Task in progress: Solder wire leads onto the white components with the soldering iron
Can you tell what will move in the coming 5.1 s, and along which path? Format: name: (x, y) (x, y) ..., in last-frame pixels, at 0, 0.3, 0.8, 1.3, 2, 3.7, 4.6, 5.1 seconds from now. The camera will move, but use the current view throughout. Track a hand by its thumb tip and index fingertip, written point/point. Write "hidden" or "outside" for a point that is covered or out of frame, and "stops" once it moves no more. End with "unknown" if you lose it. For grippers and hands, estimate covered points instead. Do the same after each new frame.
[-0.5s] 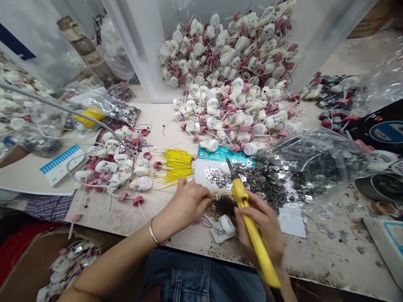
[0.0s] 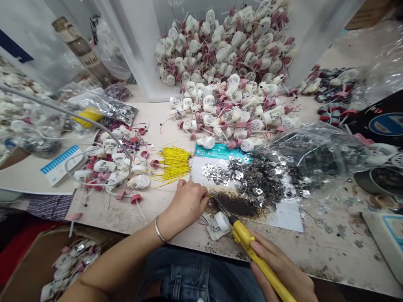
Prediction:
yellow soldering iron: (255, 254) (255, 255) (253, 254) (255, 246) (258, 235) hidden hidden (236, 237)
white component with pink cap: (219, 226) (218, 226) (218, 226) (218, 226) (229, 222) (218, 217) stops
thin yellow wire lead: (211, 195) (211, 196) (211, 196) (211, 196) hidden (205, 205) stops
left hand: (206, 196)/(204, 204) (205, 196)/(204, 204) (206, 196)/(204, 205) (206, 198)/(207, 205) (190, 193)/(197, 187) (207, 221)/(210, 230) (204, 221)/(207, 231) (211, 227)/(211, 220)

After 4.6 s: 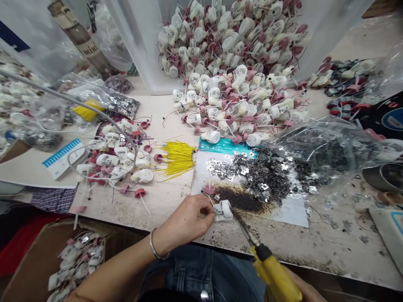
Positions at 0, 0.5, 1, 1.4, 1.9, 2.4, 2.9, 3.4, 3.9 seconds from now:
yellow soldering iron: hidden (242, 232) (251, 218) (257, 225) (271, 231) (245, 219) (249, 220) (256, 228) (261, 231)
white component with pink cap: (212, 136) (212, 136) (212, 136) (212, 136) (207, 128) (224, 201) (227, 204) (233, 209) (234, 212)
left hand: (209, 216)/(212, 225) (216, 222)/(216, 215) unknown

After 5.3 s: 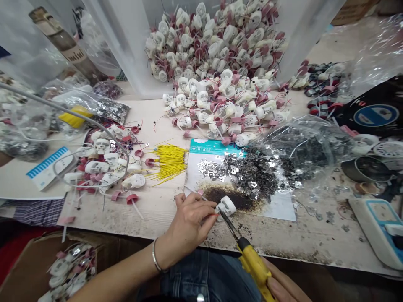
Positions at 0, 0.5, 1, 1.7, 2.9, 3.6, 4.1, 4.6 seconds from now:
yellow soldering iron: hidden hidden (279, 260) (238, 224) (252, 241) (250, 240) (234, 231) (241, 207)
white component with pink cap: (226, 206) (227, 206) (225, 207) (217, 210) (213, 216) stops
left hand: (216, 213)/(217, 220) (217, 213)/(218, 219) (219, 218)/(217, 213) (208, 194)/(210, 197) (207, 191)/(207, 196) (207, 191)/(207, 197) (204, 193)/(203, 199) (187, 179)/(188, 179)

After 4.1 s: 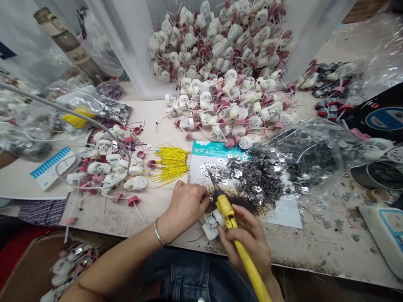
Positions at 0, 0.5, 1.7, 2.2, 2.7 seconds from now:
yellow soldering iron: (237, 238) (244, 213) hidden (258, 258) (272, 261)
left hand: (206, 197)/(205, 202) (189, 182)/(189, 182) (218, 194)/(215, 200) (217, 194)/(214, 203) (215, 196)/(214, 197)
right hand: (225, 227)/(225, 235) (237, 208)/(232, 204) unknown

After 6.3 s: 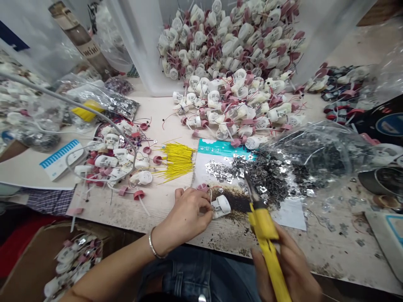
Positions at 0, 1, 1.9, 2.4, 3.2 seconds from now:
yellow soldering iron: (268, 250) (243, 218) (254, 229) (258, 227) (268, 237)
white component with pink cap: (193, 122) (193, 122) (191, 102) (233, 212) (229, 207)
left hand: (210, 211)/(214, 217) (114, 231)/(114, 224) (194, 113)/(193, 106) (235, 217)/(222, 226) (216, 233)/(215, 237)
right hand: (247, 243)/(251, 239) (228, 215)/(234, 222) (243, 230)/(250, 244) (236, 219)/(250, 231) (243, 226)/(255, 244)

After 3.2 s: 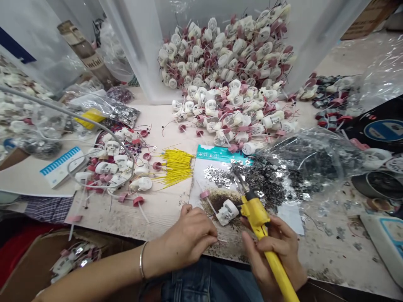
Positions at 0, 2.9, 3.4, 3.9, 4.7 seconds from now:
yellow soldering iron: (266, 242) hidden hidden (283, 252) (236, 225)
white component with pink cap: (227, 212) (230, 211) (230, 210) (230, 213) (216, 213)
left hand: (215, 238)/(214, 243) (219, 218)/(218, 226) (219, 217)/(218, 225) (226, 241)/(230, 210) (211, 198)/(212, 200)

